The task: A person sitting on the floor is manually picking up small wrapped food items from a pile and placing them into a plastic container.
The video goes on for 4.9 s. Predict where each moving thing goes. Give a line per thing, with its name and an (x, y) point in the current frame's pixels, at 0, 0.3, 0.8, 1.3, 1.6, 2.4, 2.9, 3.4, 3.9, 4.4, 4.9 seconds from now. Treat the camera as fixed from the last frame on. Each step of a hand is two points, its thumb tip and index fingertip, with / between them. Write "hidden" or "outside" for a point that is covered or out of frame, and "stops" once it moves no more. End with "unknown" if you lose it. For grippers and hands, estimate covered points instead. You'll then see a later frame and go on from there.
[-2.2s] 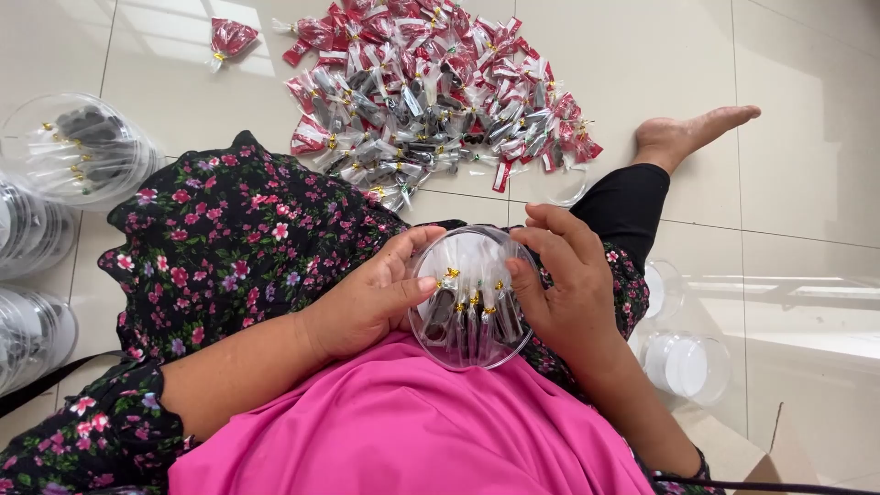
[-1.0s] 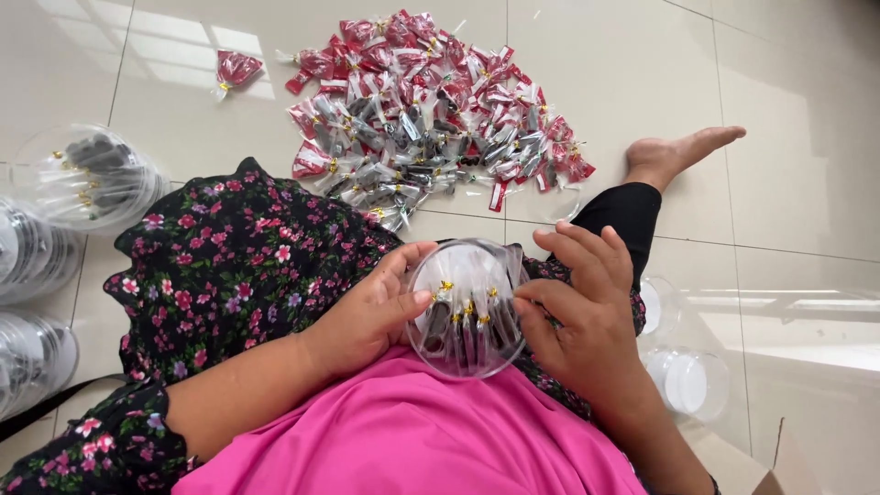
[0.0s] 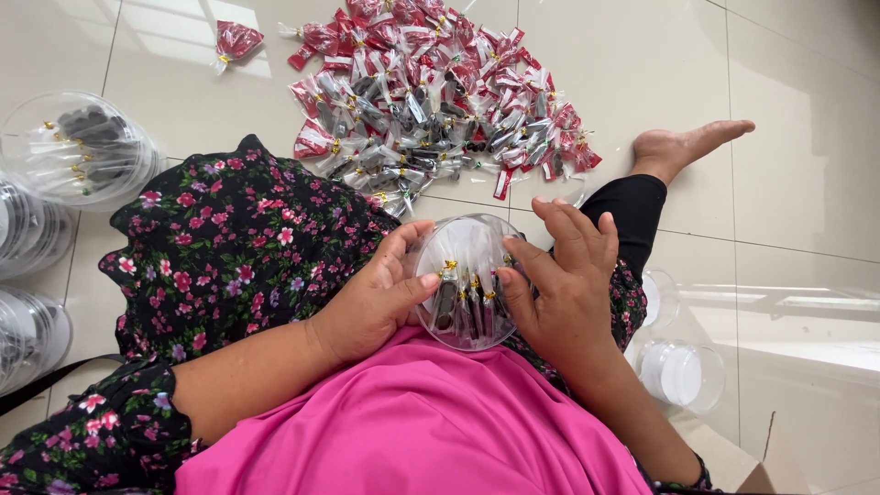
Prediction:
clear round plastic container of wrapped snacks: (472, 282) (472, 285) (468, 277) (468, 275) (470, 279) (474, 288) (472, 284) (472, 283) (472, 285) (449, 259) (421, 238)
left hand: (435, 276)/(434, 221) (436, 274)/(438, 224) (432, 263)/(433, 219) (428, 260)/(432, 219) (431, 263)/(436, 222) (435, 267)/(444, 228) (430, 262)/(441, 228) (431, 261)/(442, 226) (431, 263)/(441, 226) (407, 242)/(414, 210) (383, 223)/(388, 198)
right hand: (498, 265)/(503, 244) (496, 269)/(509, 240) (469, 300)/(473, 267) (505, 278)/(502, 262) (516, 270)/(508, 244) (527, 265)/(507, 251) (540, 269)/(514, 265) (518, 294)/(482, 287) (499, 306)/(467, 308) (595, 203)/(581, 188) (528, 227)/(532, 213)

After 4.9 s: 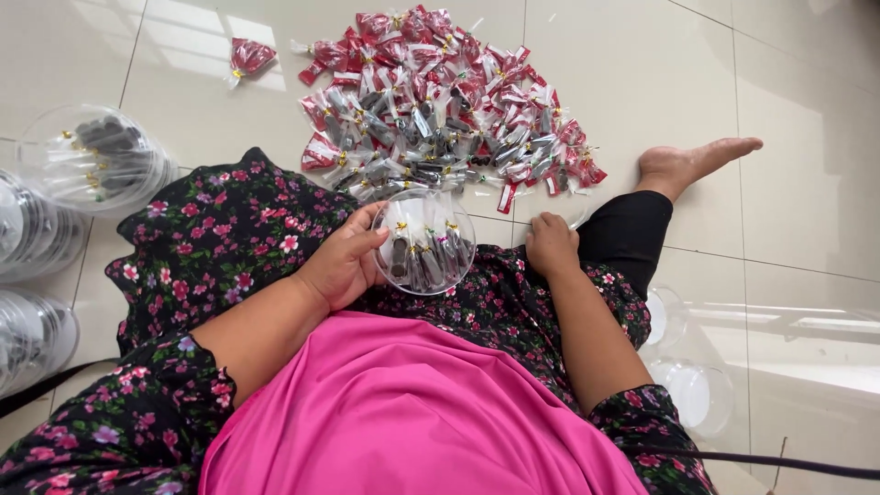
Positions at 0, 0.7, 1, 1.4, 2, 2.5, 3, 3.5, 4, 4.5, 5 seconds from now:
clear round plastic container of wrapped snacks: (424, 242) (420, 231) (419, 225) (436, 230) (468, 268) (469, 269) (474, 285) (476, 288) stops
clear round plastic lid: (562, 203) (622, 286) (607, 294) (610, 290) (595, 287) (612, 271) (681, 281) (556, 270) (486, 296) (575, 279) (557, 327)
left hand: (386, 227)/(392, 203) (378, 212)/(390, 195) (373, 208)/(385, 192) (388, 211)/(398, 187) (421, 243)/(432, 209) (420, 243)/(433, 211) (427, 260)/(450, 231) stops
right hand: (528, 233)/(532, 221) (668, 289)/(668, 272) (623, 298)/(638, 292) (583, 303)/(633, 304) (572, 300)/(605, 274) (588, 289)/(627, 254) (761, 328)/(654, 208) (632, 326)/(556, 197) (537, 387)/(490, 236) (612, 276)/(564, 210) (681, 369)/(575, 234)

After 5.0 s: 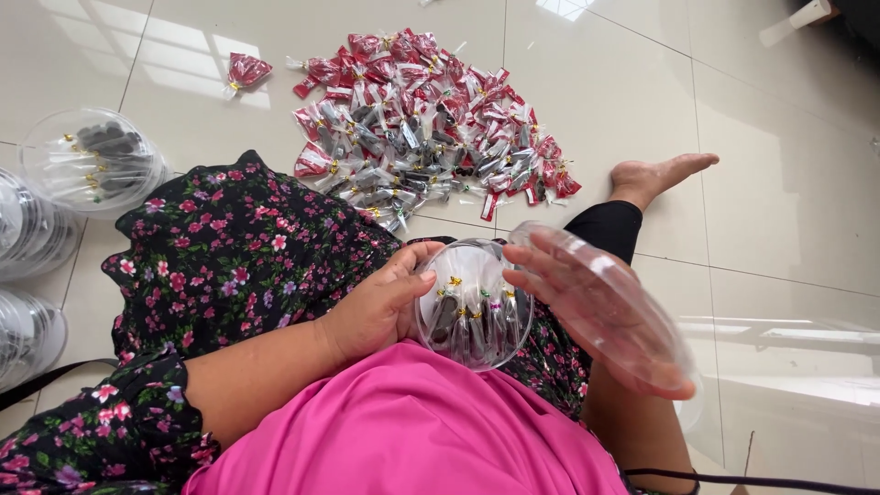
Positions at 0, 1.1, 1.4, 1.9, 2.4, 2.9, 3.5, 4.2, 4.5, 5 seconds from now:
clear round plastic container of wrapped snacks: (474, 304) (475, 299) (475, 296) (473, 303) (475, 306) (469, 292) (464, 282) stops
clear round plastic lid: (604, 305) (532, 330) (536, 341) (594, 309) (541, 313) (585, 277) (468, 276) stops
left hand: (430, 272)/(444, 244) (433, 269)/(444, 242) (430, 267)/(441, 240) (430, 270)/(444, 244) (433, 275)/(445, 247) (423, 264)/(433, 235) (405, 252)/(432, 229) (405, 247)/(428, 224) stops
right hand: (681, 376)/(575, 246) (589, 363)/(513, 272) (627, 407)/(496, 287) (662, 408)/(560, 245) (600, 391)/(527, 249) (580, 258)/(553, 198) (467, 353)/(469, 254) (461, 352)/(467, 255) stops

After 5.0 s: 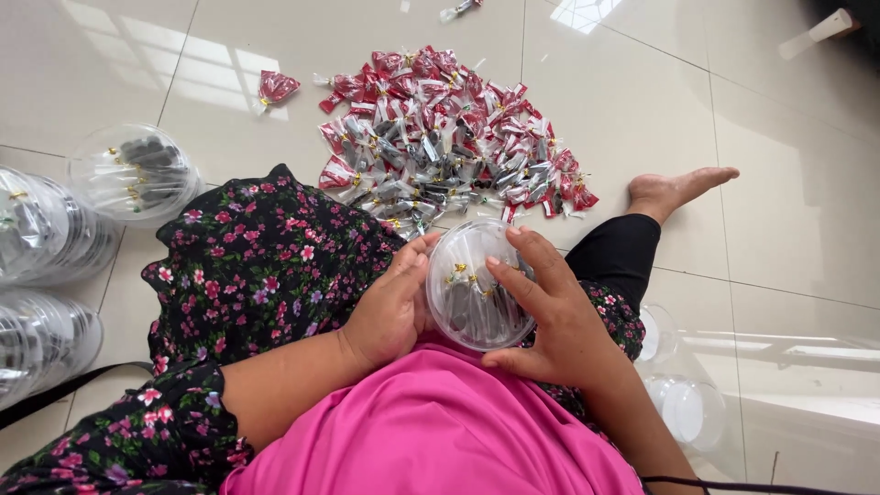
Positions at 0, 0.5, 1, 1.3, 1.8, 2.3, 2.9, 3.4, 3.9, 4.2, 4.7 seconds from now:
clear round plastic container of wrapped snacks: (481, 289) (480, 281) (484, 297) (481, 291) (481, 308) (483, 314) (479, 296) (501, 282) (474, 278) stops
clear round plastic lid: (484, 285) (483, 277) (486, 295) (483, 287) (483, 306) (490, 312) (479, 292) (504, 278) (477, 274) stops
left hand: (422, 257)/(443, 233) (422, 260)/(442, 232) (425, 264)/(452, 243) (421, 260)/(447, 239) (426, 266)/(454, 253) (439, 275)/(467, 263) (422, 257)/(453, 244) (439, 214)/(511, 223) (418, 237)/(467, 237) (418, 237)/(464, 232) (414, 237)/(463, 239)
right hand: (473, 361)/(485, 265) (465, 353)/(486, 257) (486, 371)/(484, 269) (482, 373)/(496, 255) (466, 371)/(488, 255) (473, 378)/(457, 294) (488, 364)/(493, 254) (498, 366)/(500, 233) (443, 338)/(465, 246) (473, 362)/(460, 288) (497, 352)/(456, 313)

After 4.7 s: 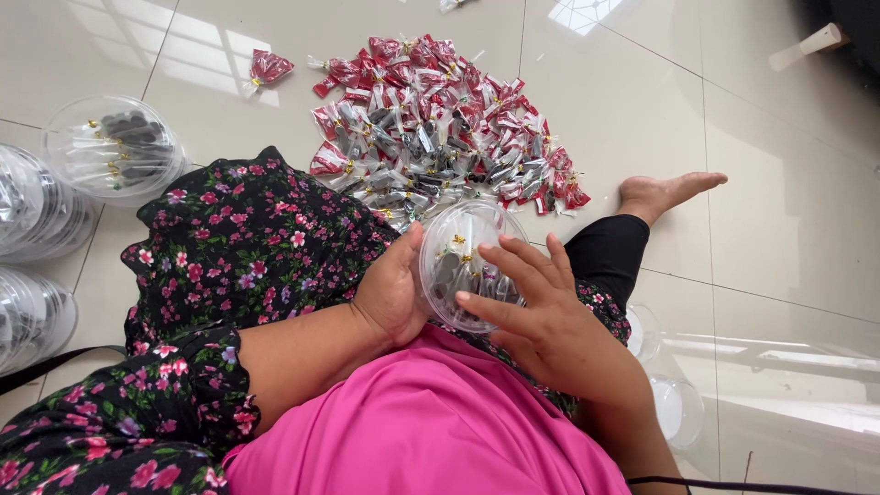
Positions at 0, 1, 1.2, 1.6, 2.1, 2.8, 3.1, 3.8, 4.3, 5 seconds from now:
clear round plastic container of wrapped snacks: (474, 268) (482, 285) (480, 282) (484, 286) (488, 285) (483, 287) (486, 304) (482, 308) (481, 296) (475, 281)
clear round plastic lid: (476, 265) (488, 283) (483, 279) (490, 283) (491, 282) (484, 286) (490, 304) (488, 308) (484, 294) (482, 278)
left hand: (418, 226)/(465, 230) (434, 242)/(472, 249) (426, 236)/(470, 239) (439, 243)/(477, 246) (438, 239)/(481, 243) (431, 237)/(482, 240) (449, 246)/(483, 262) (446, 249)/(477, 268) (434, 241)/(473, 259) (431, 240)/(461, 239)
right hand: (497, 342)/(459, 301) (447, 344)/(464, 245) (481, 347)/(448, 295) (441, 340)/(478, 234) (472, 334)/(498, 240) (514, 303)/(517, 237) (512, 281)/(504, 237) (447, 372)/(441, 271) (475, 349)/(481, 242) (437, 329)/(464, 234)

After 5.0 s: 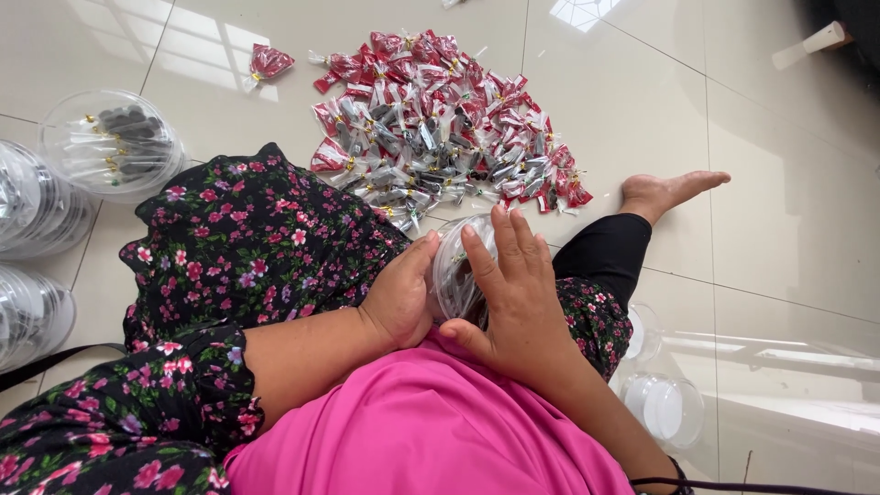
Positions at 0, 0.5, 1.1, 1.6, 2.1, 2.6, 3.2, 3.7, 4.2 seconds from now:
clear round plastic container of wrapped snacks: (476, 279) (481, 281) (482, 305) (490, 306) (493, 318) (497, 325) stops
clear round plastic lid: (483, 276) (485, 280) (487, 304) (493, 305) (498, 318) (504, 326) (510, 325) stops
left hand: (432, 237)/(462, 237) (431, 237)/(475, 243) (442, 249)/(470, 264) (452, 242)/(465, 269) (458, 251)/(465, 280) (454, 254)/(467, 276) (466, 257)/(489, 283) (464, 264)/(484, 291) (459, 273)/(482, 283)
right hand: (438, 327)/(466, 231) (475, 337)/(469, 265) (456, 364)/(446, 281) (480, 329)/(501, 232) (475, 319)/(494, 241) (461, 364)/(447, 267) (481, 359)/(472, 254) (483, 307)/(505, 243) (466, 331)/(469, 256)

